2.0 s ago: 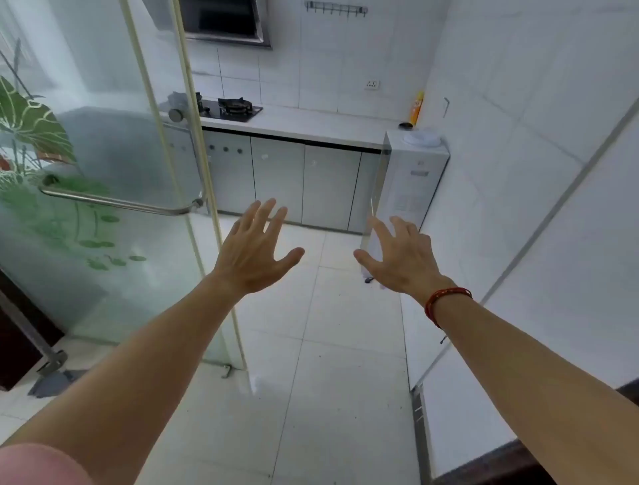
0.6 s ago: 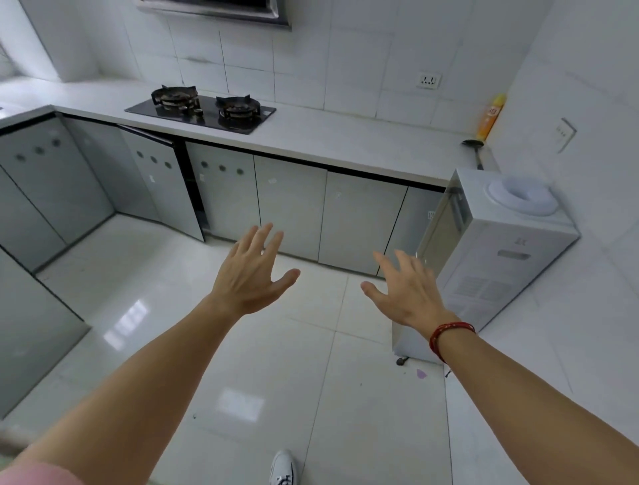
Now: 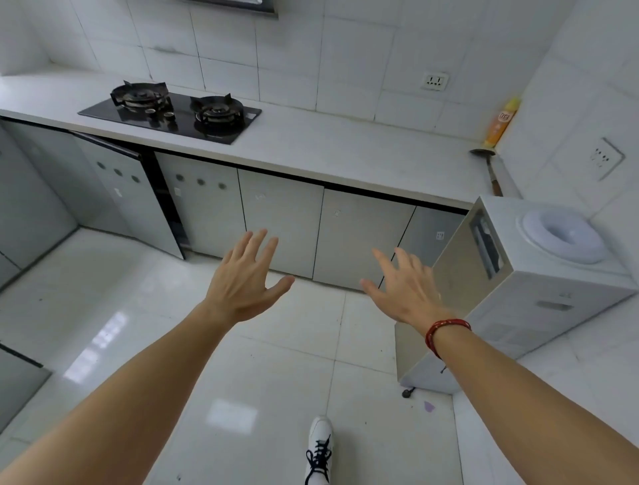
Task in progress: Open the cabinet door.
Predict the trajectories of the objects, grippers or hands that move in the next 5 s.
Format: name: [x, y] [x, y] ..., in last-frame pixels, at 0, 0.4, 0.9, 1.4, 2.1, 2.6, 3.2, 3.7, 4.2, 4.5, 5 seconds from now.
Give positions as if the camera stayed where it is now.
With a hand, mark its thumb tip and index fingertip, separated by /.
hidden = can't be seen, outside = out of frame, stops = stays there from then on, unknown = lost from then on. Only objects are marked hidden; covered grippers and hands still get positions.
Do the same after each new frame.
grey cabinet door: [283, 220] [283, 220] [283, 220] [283, 220] [283, 220] [283, 220] [276, 221] [277, 220] [272, 222] [262, 221] [247, 233]
grey cabinet door: [357, 240] [357, 240] [357, 240] [357, 240] [357, 240] [357, 240] [368, 242] [370, 242] [371, 249] [379, 254] [384, 273]
left hand: [291, 275]/[273, 238] [314, 218]/[297, 193] [327, 182]/[312, 164] [310, 165]/[302, 153] [310, 161]/[302, 156] [307, 164]/[305, 175] [317, 165]/[318, 170] [318, 169]/[317, 172] [303, 187]/[302, 188] [290, 197]/[292, 199] [257, 215]/[250, 211]
right hand: [365, 275]/[377, 246] [369, 224]/[379, 206] [368, 193]/[375, 177] [347, 176]/[355, 165] [342, 174]/[350, 166] [341, 177]/[346, 187] [338, 173]/[338, 176] [336, 174]/[335, 178] [336, 192]/[335, 196] [340, 207]/[341, 211] [357, 237]/[360, 234]

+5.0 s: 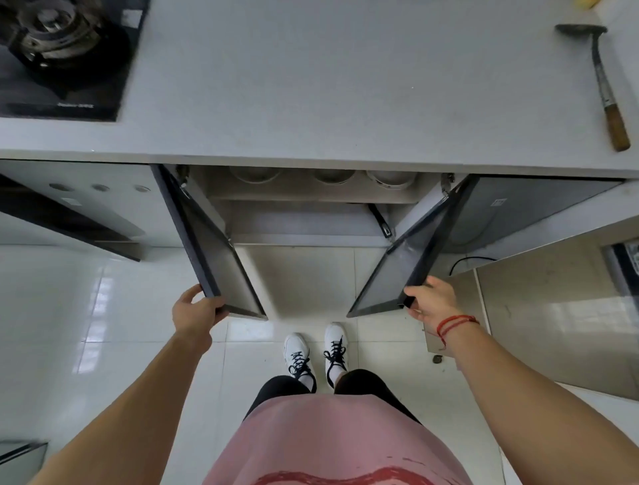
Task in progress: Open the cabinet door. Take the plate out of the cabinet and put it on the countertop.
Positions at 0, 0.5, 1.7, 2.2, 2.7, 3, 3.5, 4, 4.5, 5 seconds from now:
grey cabinet door: [212, 250] [191, 261] [175, 256] stops
grey cabinet door: [414, 260] [432, 269] [438, 253] stops
small white plate with pink flowers: [256, 174] [256, 174] [256, 174] [256, 174] [256, 174] [256, 174] [256, 174] [256, 174] [257, 179] [260, 189]
left hand: [225, 301]/[208, 286] [180, 316]/[161, 315] [269, 242]/[237, 207] [257, 229]/[225, 200] [254, 216]/[233, 202] [254, 199]/[233, 188] [235, 171]/[231, 172] [236, 171]/[238, 167] [233, 174]/[237, 172] [235, 193]/[238, 191]
right hand: [403, 292]/[407, 284] [451, 313]/[465, 313] [348, 236]/[359, 200] [318, 221]/[322, 190] [291, 210]/[298, 184] [279, 198]/[289, 172] [273, 164]/[273, 160] [280, 165]/[275, 160] [282, 167]/[275, 164] [289, 185]/[281, 180]

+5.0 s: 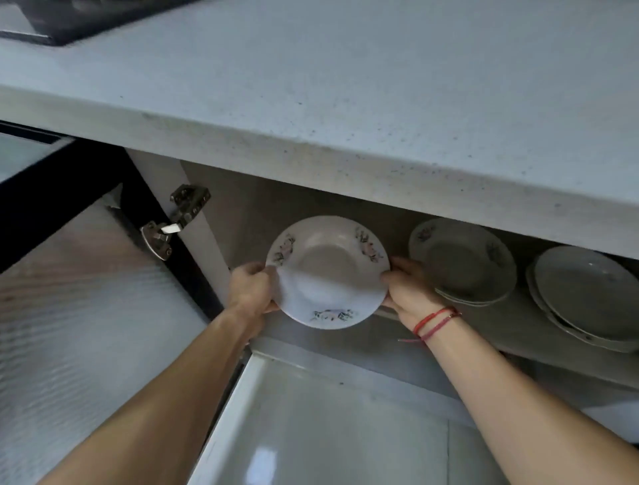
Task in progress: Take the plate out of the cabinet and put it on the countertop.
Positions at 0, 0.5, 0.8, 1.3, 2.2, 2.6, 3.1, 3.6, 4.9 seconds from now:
small white plate with pink flowers: [327, 272] [319, 338] hidden hidden hidden hidden outside outside outside
left hand: [274, 271]/[281, 267] [217, 348]/[241, 346] [59, 463]/[117, 452] unknown
right hand: [380, 281]/[369, 267] [425, 376]/[393, 339] [536, 477]/[497, 409] unknown

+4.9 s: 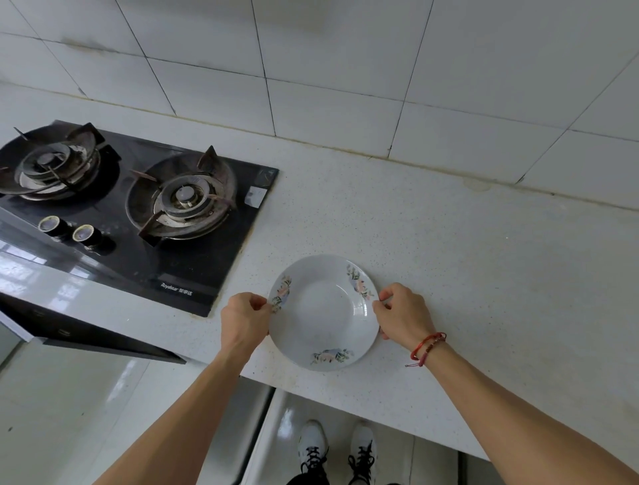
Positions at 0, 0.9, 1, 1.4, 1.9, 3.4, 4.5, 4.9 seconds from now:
small white plate with pink flowers: [323, 312] [344, 225] [345, 222] [346, 217] stops
left hand: [267, 303]/[271, 306] [298, 211]/[299, 215] [299, 208]/[301, 212] [302, 206]/[307, 207] [301, 204]/[305, 205] [358, 278]/[328, 230] outside/[348, 420] outside/[360, 469]
right hand: [377, 302]/[379, 301] [396, 227]/[390, 222] [396, 224]/[389, 219] [393, 221]/[385, 218] [392, 220]/[389, 214] [424, 265]/[435, 224] outside/[522, 469] outside

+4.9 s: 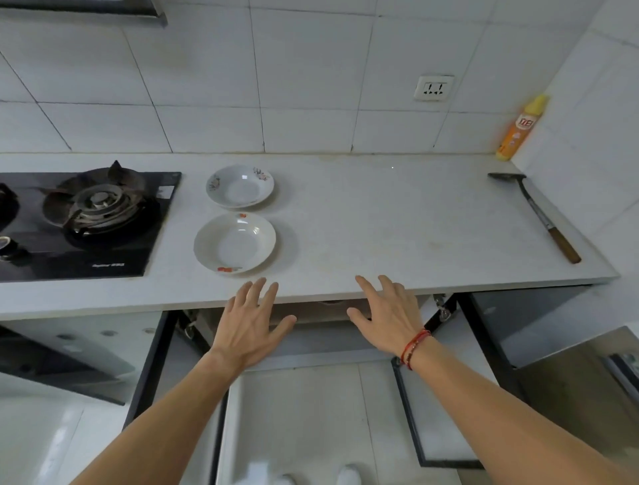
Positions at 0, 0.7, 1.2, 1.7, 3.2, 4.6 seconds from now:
white plate with blue and pink flowers: [332, 302] [332, 302] [332, 302] [328, 297] [327, 320] [350, 338]
left hand: [291, 316]/[272, 285] [306, 334]/[290, 316] [312, 309]/[300, 290] [309, 287]/[307, 283] [304, 313]/[305, 309] [286, 343]/[299, 345]
right hand: [351, 305]/[361, 274] [347, 335]/[352, 313] [342, 306]/[348, 287] [345, 288]/[352, 284] [351, 313]/[346, 311] [388, 331]/[378, 333]

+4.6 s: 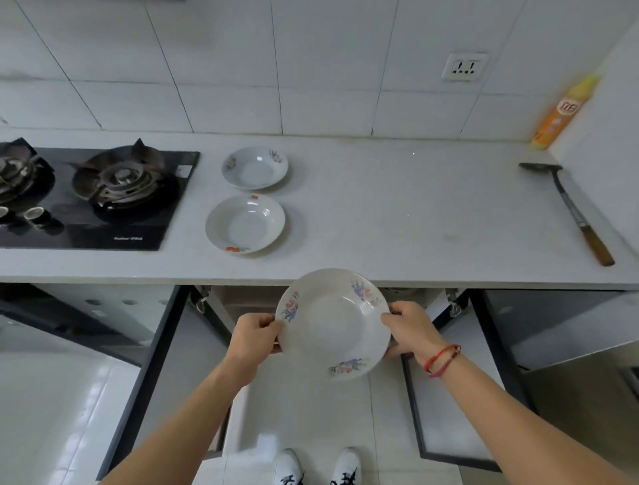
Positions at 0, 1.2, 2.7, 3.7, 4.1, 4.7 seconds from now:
white plate with blue and pink flowers: [332, 324] [337, 216] [340, 208] [340, 196] [338, 168] [336, 152]
left hand: [282, 325]/[293, 328] [299, 227]/[305, 227] [300, 213]/[304, 221] [297, 202]/[302, 203] [299, 172]/[304, 171] [305, 155]/[310, 158]
right hand: [384, 322]/[374, 323] [381, 230]/[369, 231] [374, 220]/[366, 221] [378, 201]/[374, 195] [374, 175]/[371, 170] [369, 159]/[365, 152]

